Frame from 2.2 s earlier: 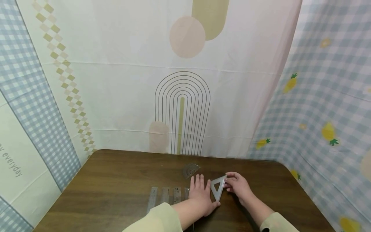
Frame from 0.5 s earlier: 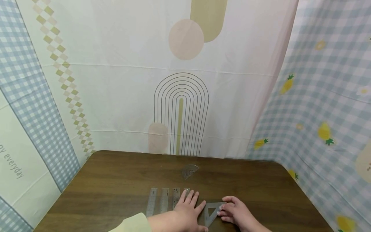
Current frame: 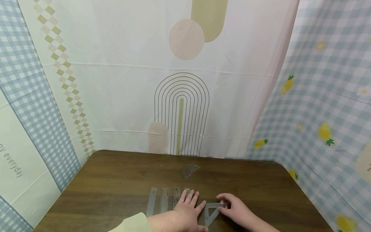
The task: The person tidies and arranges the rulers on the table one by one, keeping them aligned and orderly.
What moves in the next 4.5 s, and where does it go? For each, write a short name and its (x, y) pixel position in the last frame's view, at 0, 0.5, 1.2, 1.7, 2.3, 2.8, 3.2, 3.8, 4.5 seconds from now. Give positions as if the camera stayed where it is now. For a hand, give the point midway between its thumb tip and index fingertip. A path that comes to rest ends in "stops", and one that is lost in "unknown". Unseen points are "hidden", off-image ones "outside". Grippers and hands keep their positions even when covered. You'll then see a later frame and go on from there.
clear triangular set square: (212, 211) (212, 211) (211, 214) (212, 218) (212, 221) (212, 223) stops
right hand: (218, 203) (214, 207) (215, 212) (216, 219) (217, 222) (218, 224) stops

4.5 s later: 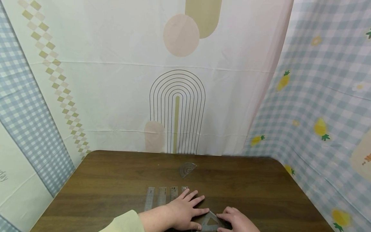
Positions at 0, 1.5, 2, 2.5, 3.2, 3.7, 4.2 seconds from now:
right hand: (219, 222) (212, 208) (207, 192) (204, 178) (200, 172) (196, 169) (194, 166)

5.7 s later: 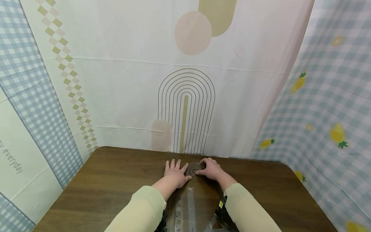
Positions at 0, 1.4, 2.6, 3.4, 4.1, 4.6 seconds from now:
clear semicircular protractor: (195, 169) (196, 169) (198, 171) (201, 172) (207, 178) (216, 186)
right hand: (199, 168) (198, 167) (201, 169) (205, 170) (212, 177) (220, 184)

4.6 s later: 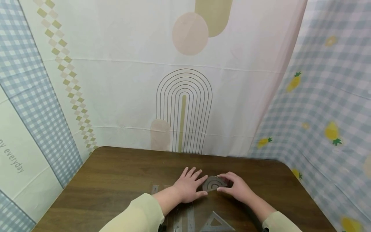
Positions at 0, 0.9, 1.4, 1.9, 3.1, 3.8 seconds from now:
clear semicircular protractor: (213, 184) (232, 201) (241, 209) (246, 214) (251, 220) (252, 222)
left hand: (209, 184) (228, 202) (236, 209) (241, 214) unknown
right hand: (218, 182) (237, 199) (245, 206) (252, 212) (258, 220) (258, 220)

